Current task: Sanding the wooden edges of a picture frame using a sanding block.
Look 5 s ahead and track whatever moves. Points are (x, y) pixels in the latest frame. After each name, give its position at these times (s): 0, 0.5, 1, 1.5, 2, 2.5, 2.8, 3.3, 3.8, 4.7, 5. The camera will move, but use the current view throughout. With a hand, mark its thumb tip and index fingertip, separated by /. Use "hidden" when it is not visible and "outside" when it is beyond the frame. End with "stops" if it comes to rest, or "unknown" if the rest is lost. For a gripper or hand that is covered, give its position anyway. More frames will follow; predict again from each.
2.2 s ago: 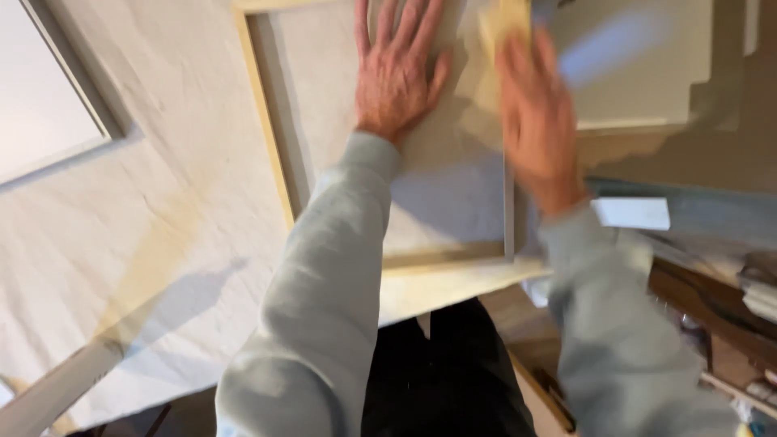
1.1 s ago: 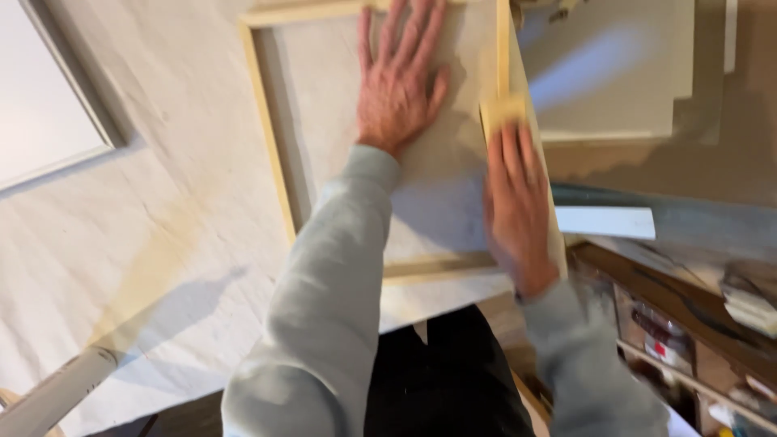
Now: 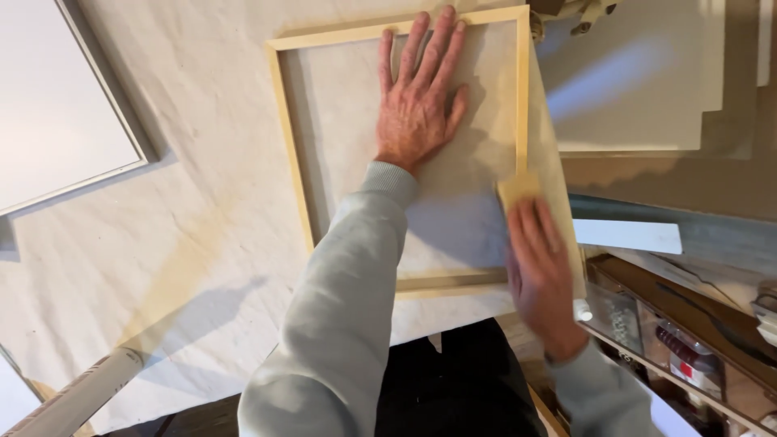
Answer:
light wooden picture frame: (408, 158) (403, 152) (405, 159) (406, 164) (400, 158) (400, 172) (412, 185) (460, 176) (487, 179) (487, 179) (465, 171)
long wooden sanding block: (534, 245) (532, 138) (535, 134) (540, 188) (532, 230) (534, 294) (593, 97) (644, 343) (678, 342) (681, 353) (689, 349)
left hand: (462, 87)/(456, 18) (460, 87)/(457, 21) (463, 90)/(458, 24) (460, 90)/(457, 24) (458, 86)/(453, 26) (452, 93)/(448, 34) (456, 99)/(456, 39) (485, 110)/(491, 39) (531, 222)/(576, 159) (528, 235)/(582, 179) (531, 202)/(552, 202)
right hand: (510, 222)/(513, 186) (513, 165)/(516, 122) (516, 157)/(518, 113) (522, 197)/(517, 157) (514, 241)/(511, 206) (513, 289)/(510, 258) (578, 103)/(585, 69) (640, 343)/(659, 327) (667, 343)/(694, 316) (677, 346)/(704, 318) (680, 341)/(711, 313)

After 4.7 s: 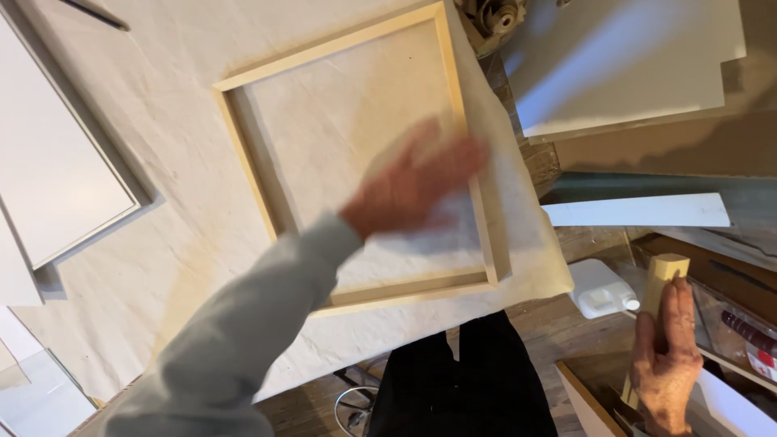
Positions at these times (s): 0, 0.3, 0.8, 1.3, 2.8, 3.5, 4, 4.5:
light wooden picture frame: (362, 170) (357, 170) (358, 181) (327, 172) (319, 171) (317, 172) stops
long wooden sanding block: (652, 325) (649, 321) (556, 223) (494, 248) (482, 234) (451, 120) (457, 120) (457, 140)
left hand: (456, 221)/(484, 160) (461, 188)/(480, 185) (379, 85)/(382, 62) (374, 85)/(372, 37) (370, 87)/(362, 37) (372, 93)/(364, 45) (369, 93)/(361, 48) (371, 98)/(365, 55)
right hand: (648, 319)/(672, 285) (640, 313)/(666, 279) (533, 226)/(542, 184) (475, 242)/(465, 212) (465, 226)/(449, 194) (443, 147)/(426, 111) (448, 146)/(433, 112) (451, 163)/(434, 133)

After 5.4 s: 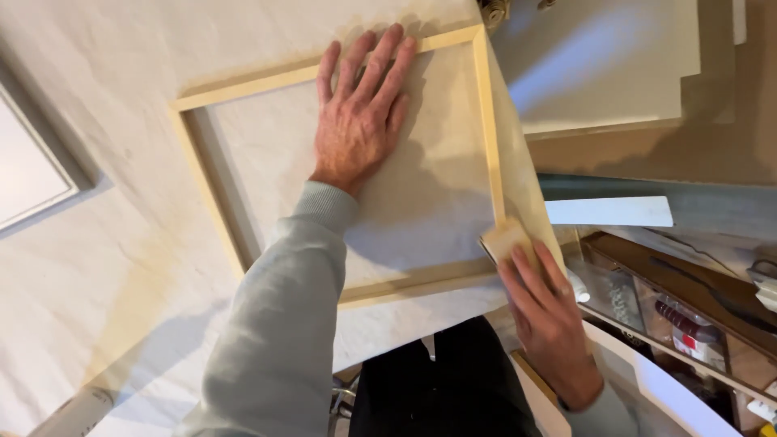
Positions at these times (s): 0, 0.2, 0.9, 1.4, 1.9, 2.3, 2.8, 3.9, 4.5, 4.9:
light wooden picture frame: (354, 180) (358, 182) (356, 186) (354, 189) (350, 190) (347, 175) (349, 186) (369, 199) (392, 212) (420, 204)
long wooden sanding block: (532, 285) (520, 120) (524, 264) (524, 265) (521, 264) (505, 170) (571, 83) (640, 363) (654, 325) (689, 230)
left hand: (401, 102)/(406, 47) (401, 101)/(405, 44) (403, 94)/(406, 37) (399, 93)/(402, 38) (396, 98)/(399, 45) (397, 104)/(399, 51) (391, 130)/(385, 65) (496, 365)/(520, 296) (526, 314)/(536, 270) (567, 312)/(572, 275)
right hand: (510, 285)/(501, 257) (494, 155)/(481, 115) (506, 258)/(492, 227) (499, 252)/(486, 218) (499, 257)/(488, 226) (488, 191)/(473, 156) (558, 112)/(566, 61) (634, 350)/(650, 321) (679, 292)/(676, 260) (697, 205)/(683, 172)

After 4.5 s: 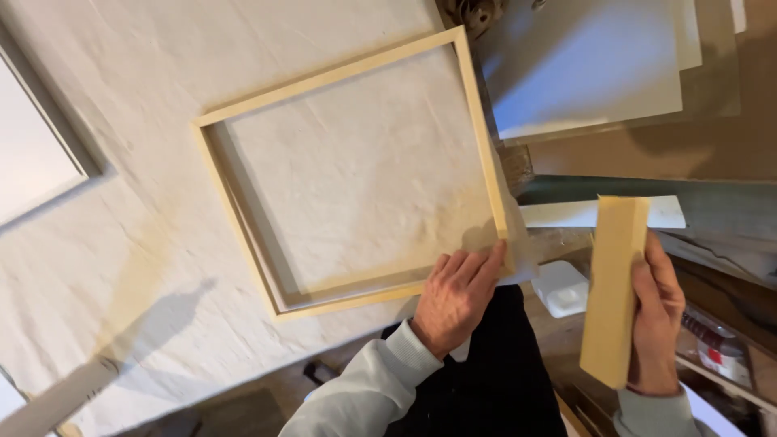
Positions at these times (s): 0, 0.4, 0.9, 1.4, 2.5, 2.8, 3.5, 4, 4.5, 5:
light wooden picture frame: (362, 180) (390, 172) (386, 171) (405, 175) (396, 172) (397, 176) (421, 187) (419, 208) (410, 210) (414, 215)
long wooden sanding block: (613, 291) (655, 200) (606, 218) (623, 221) (618, 239) (589, 224) (584, 232) (567, 192) (587, 256) (577, 208)
left hand: (488, 279)/(498, 237) (527, 277)/(535, 243) (533, 251)/(529, 213) (552, 281)/(562, 250) (529, 272)/(538, 247) (526, 268)/(533, 250) (559, 276)/(559, 195) (580, 276)/(552, 191) (557, 274)/(548, 185) (564, 279)/(547, 187)
right hand: (638, 261)/(642, 229) (666, 176)/(658, 142) (616, 196)/(610, 162) (633, 197)/(628, 164) (629, 225)/(625, 191) (598, 219)/(596, 183) (588, 243)/(589, 194) (572, 202)/(573, 158) (590, 242)/(589, 198) (583, 220)/(585, 176)

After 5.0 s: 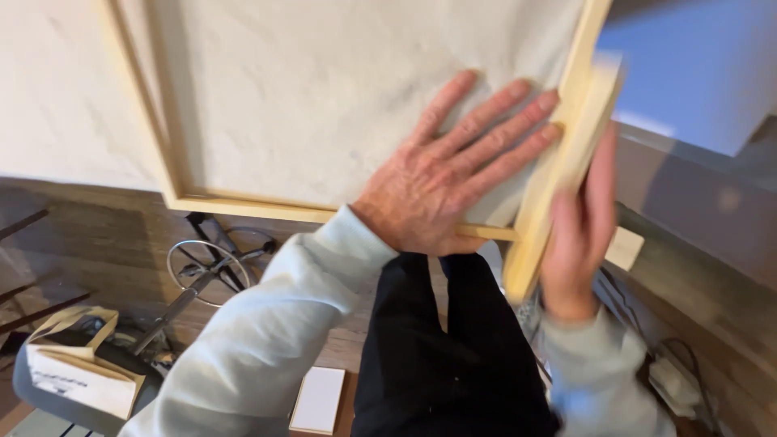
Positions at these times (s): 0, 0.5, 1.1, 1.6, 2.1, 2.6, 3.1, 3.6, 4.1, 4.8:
light wooden picture frame: (340, 55) (342, 62) (345, 25) outside outside (341, 9) (349, 16) outside outside outside
long wooden sanding block: (565, 180) (576, 154) (591, 105) (613, 55) (612, 53) outside outside outside outside outside
left hand: (490, 258)/(554, 121) (480, 250)/(560, 120) (497, 254)/(568, 110) (509, 241)/(574, 90) (504, 225)/(574, 78) (498, 215)/(574, 72) (508, 202)/(581, 61) (506, 215)/(572, 76) (515, 206)/(554, 93) (520, 202)/(550, 100)
right hand: (562, 199)/(605, 142) (570, 189)/(611, 131) (589, 140)/(633, 73) (617, 71)/outside (624, 27)/outside outside outside outside outside outside

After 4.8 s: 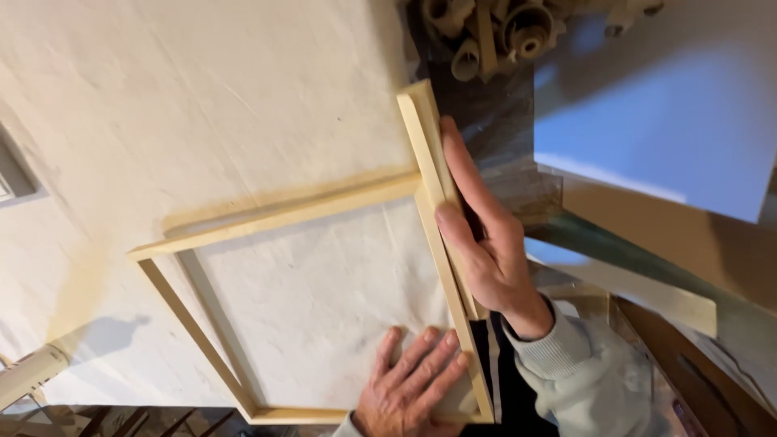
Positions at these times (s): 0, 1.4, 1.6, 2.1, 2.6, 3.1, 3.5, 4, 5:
light wooden picture frame: (322, 313) (335, 301) (330, 296) (331, 301) (328, 288) (322, 290) (325, 290) (324, 292) (319, 278)
long wooden sanding block: (442, 200) (470, 278) (453, 174) (467, 265) (461, 194) (451, 176) (461, 201) (467, 210) (482, 343)
left hand: (463, 417)/(459, 350) (463, 407)/(466, 339) (460, 415)/(468, 342) (461, 413)/(464, 337) (466, 413)/(465, 336) (455, 417)/(463, 336) (456, 417)/(461, 337) (453, 414)/(461, 339) (455, 396)/(452, 325)
right hand: (447, 223)/(458, 155) (470, 267)/(481, 201) (461, 211)/(478, 143) (468, 256)/(479, 191) (467, 227)/(485, 161) (459, 203)/(473, 139) (464, 229)/(481, 162) (467, 230)/(478, 172) (478, 360)/(483, 321)

